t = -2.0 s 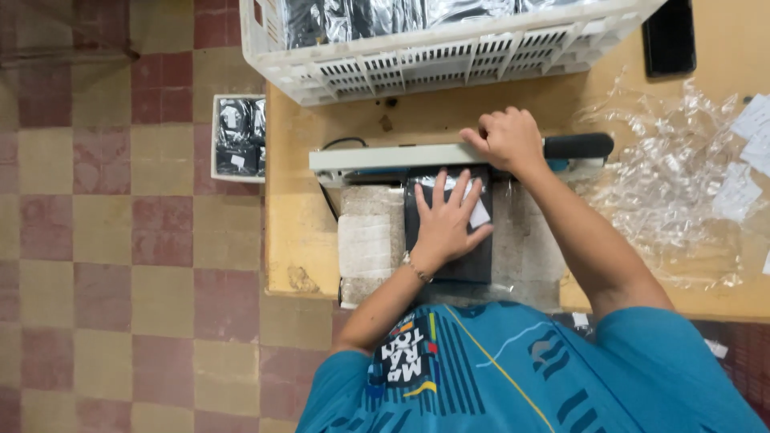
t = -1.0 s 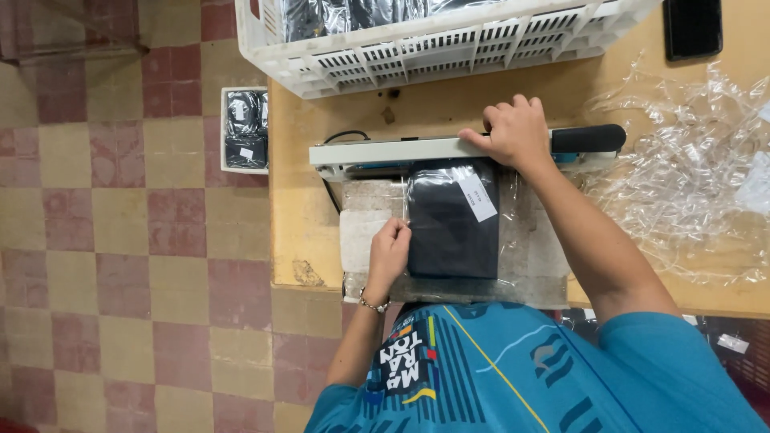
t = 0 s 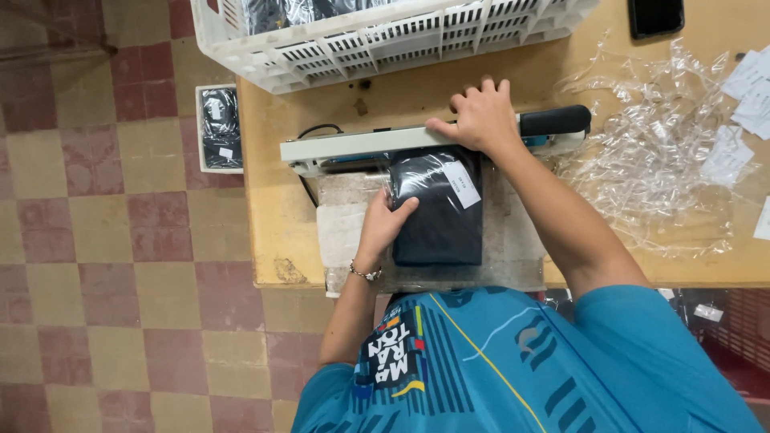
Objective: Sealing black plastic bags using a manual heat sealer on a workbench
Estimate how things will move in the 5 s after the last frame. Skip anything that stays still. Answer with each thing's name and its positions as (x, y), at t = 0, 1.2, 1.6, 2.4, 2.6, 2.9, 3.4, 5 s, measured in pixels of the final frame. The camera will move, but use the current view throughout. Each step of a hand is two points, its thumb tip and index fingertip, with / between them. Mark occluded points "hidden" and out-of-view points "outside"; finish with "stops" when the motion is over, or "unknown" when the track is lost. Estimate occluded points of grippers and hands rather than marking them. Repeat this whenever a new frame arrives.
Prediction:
heat sealer arm with black handle: (436, 136) (436, 136) (437, 134) (450, 128) (441, 123) stops
black item in clear plastic bag: (437, 209) (437, 213) (443, 210) (467, 241) (470, 243) (545, 262) (647, 376) hidden
left hand: (415, 199)/(409, 185) (413, 205)/(401, 190) (424, 201)/(416, 184) (435, 253)/(428, 239) (448, 262)/(441, 244) (508, 279)/(512, 247) (579, 289)/(583, 277) outside
right hand: (426, 121)/(456, 108) (436, 112)/(456, 109) (434, 113)/(454, 108) (427, 114)/(434, 116) (503, 243)/(532, 150) (545, 299)/(576, 277) (653, 380)/(664, 374) unknown

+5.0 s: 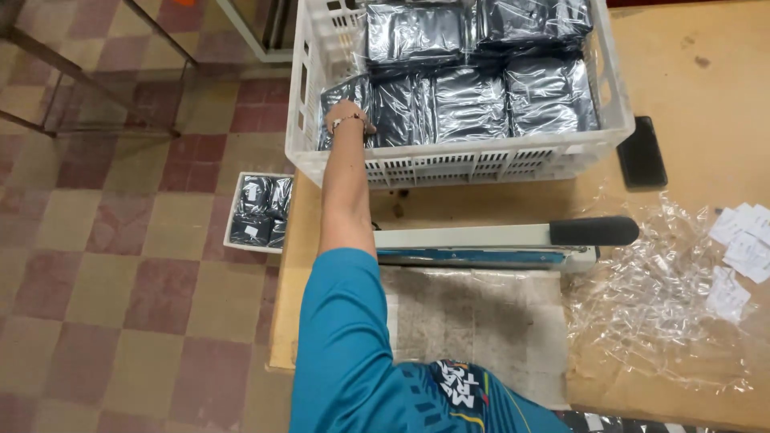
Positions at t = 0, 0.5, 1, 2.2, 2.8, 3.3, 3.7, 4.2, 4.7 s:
black item in clear plastic bag: (346, 106) (346, 109) (343, 70) (454, 365) (474, 377) (465, 372) (459, 367) (461, 374) (464, 357)
small white paper label: outside outside outside outside outside (742, 353) (545, 335) (481, 354) (466, 368)
left hand: (362, 114)/(348, 114) (374, 122)/(344, 99) (342, 79)/(337, 80) (483, 300)/(474, 309) (520, 334)/(533, 329) (514, 326)/(509, 320) (502, 328)/(507, 322) (517, 350)/(508, 347) (457, 339)/(462, 308)

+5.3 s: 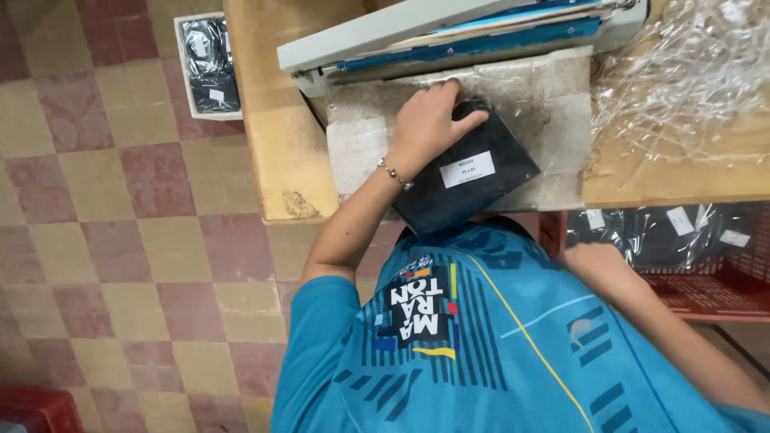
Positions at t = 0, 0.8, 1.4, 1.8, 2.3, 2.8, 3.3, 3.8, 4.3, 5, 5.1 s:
black item in clear plastic bag: (464, 171) (486, 236) (456, 152) (456, 152) (454, 152) (451, 150) (452, 177) (444, 230) (454, 164) (454, 128) (454, 123)
small white paper label: (467, 170) (460, 149) (456, 135) (456, 135) (457, 137) (452, 136) (451, 173) (443, 233) (454, 151) (455, 114) (454, 108)
left hand: (486, 114)/(457, 102) (393, 282)/(390, 275) (369, 99)/(364, 96) (362, 132)/(358, 128) (380, 116)/(384, 127) (384, 89)/(381, 91) (356, 147)/(346, 150) (327, 191)/(334, 176) (374, 100)/(370, 98) (384, 68)/(377, 74) (383, 63)/(377, 71)
right hand: (563, 270)/(559, 270) (544, 245)/(535, 209) outside outside/(509, 3) (647, 52)/(651, 54) (563, 43)/(559, 43) (508, 121)/(519, 114) (529, 177)/(533, 171) (496, 73)/(499, 65) (515, 31)/(515, 32) (513, 28)/(515, 28)

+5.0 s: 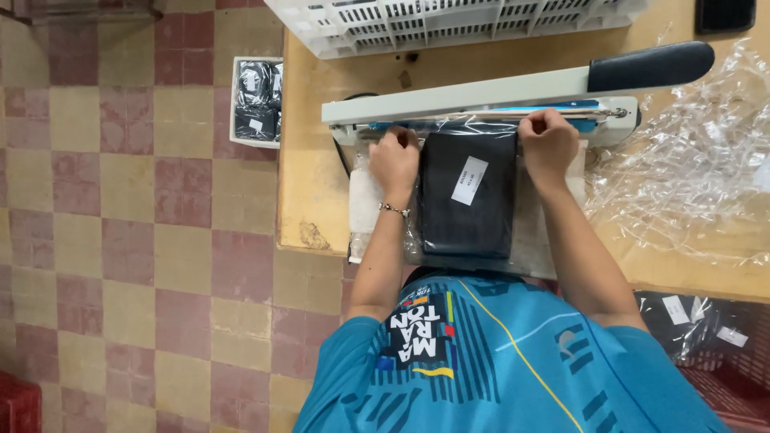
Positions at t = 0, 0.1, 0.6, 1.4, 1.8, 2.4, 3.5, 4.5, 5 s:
heat sealer arm with black handle: (517, 90) (517, 90) (517, 90) (517, 90) (512, 92) (483, 112) stops
left hand: (413, 134)/(406, 138) (413, 130)/(407, 136) (414, 124)/(406, 134) (513, 198)/(505, 148) (512, 202)/(505, 147) (510, 202)/(503, 149) (411, 238)/(409, 240) (435, 176)/(428, 171) (456, 177)/(446, 163)
right hand: (528, 121)/(528, 122) (527, 118)/(528, 119) (534, 114)/(539, 124) (536, 112)/(543, 124) (495, 58)/(523, 65) (492, 82)/(516, 89) (484, 103)/(517, 97) (477, 103)/(518, 97) (478, 104)/(519, 99)

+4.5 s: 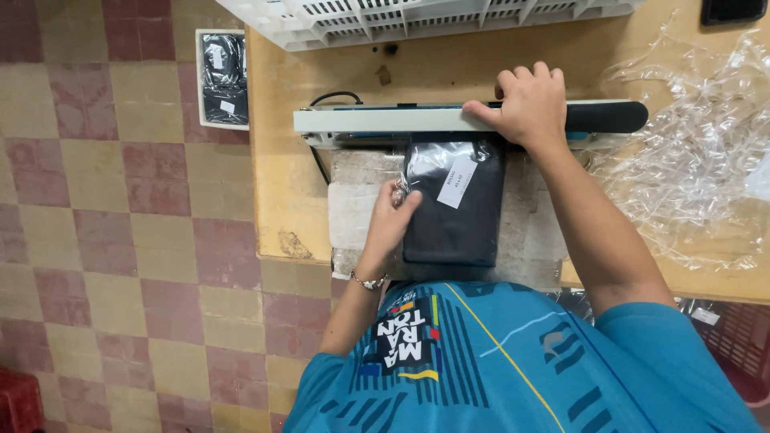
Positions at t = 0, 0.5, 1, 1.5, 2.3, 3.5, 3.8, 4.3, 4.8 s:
black item in clear plastic bag: (454, 202) (460, 199) (459, 201) (457, 201) (462, 199) (505, 242) (638, 354) (735, 327) hidden
small white paper label: (457, 182) (464, 180) (463, 181) (462, 181) (466, 179) (497, 251) (632, 352) (737, 309) hidden
left hand: (418, 192)/(411, 182) (441, 192)/(430, 173) (440, 189)/(431, 171) (442, 187)/(436, 175) (448, 189)/(442, 173) (479, 260)/(485, 242) (550, 268)/(551, 267) (527, 256)/(529, 260) (452, 92)/(452, 105)
right hand: (463, 106)/(508, 96) (464, 107)/(509, 100) (464, 106)/(510, 99) (463, 106)/(509, 99) (461, 106)/(507, 101) (543, 301)/(564, 283) (654, 391)/(670, 392) outside (674, 252)/(675, 254)

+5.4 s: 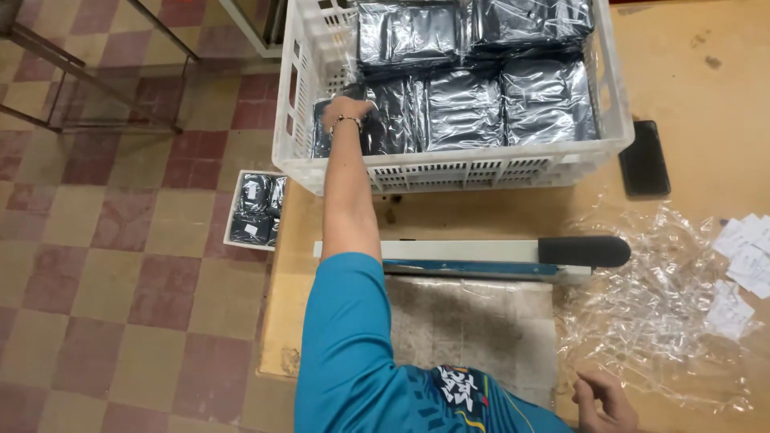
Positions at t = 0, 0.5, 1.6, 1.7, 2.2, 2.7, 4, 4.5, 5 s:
black item in clear plastic bag: (337, 126) (344, 123) (435, 394) (455, 401) (481, 405) (459, 378) (458, 376) (458, 398) (446, 394)
small white paper label: outside outside outside outside outside outside outside (584, 402) (540, 368)
left hand: (371, 107)/(353, 112) (384, 110)/(373, 111) (429, 316)/(436, 314) (462, 317)/(464, 316) (523, 347)/(518, 335) (520, 417)/(529, 382) (519, 413)/(525, 383) (581, 401)/(582, 384) (486, 330)/(489, 330)
right hand: (580, 382)/(579, 376) (579, 395)/(576, 385) (463, 385)/(475, 371) (497, 387)/(507, 372) outside outside outside (577, 390)/(582, 381) (558, 376)/(562, 374)

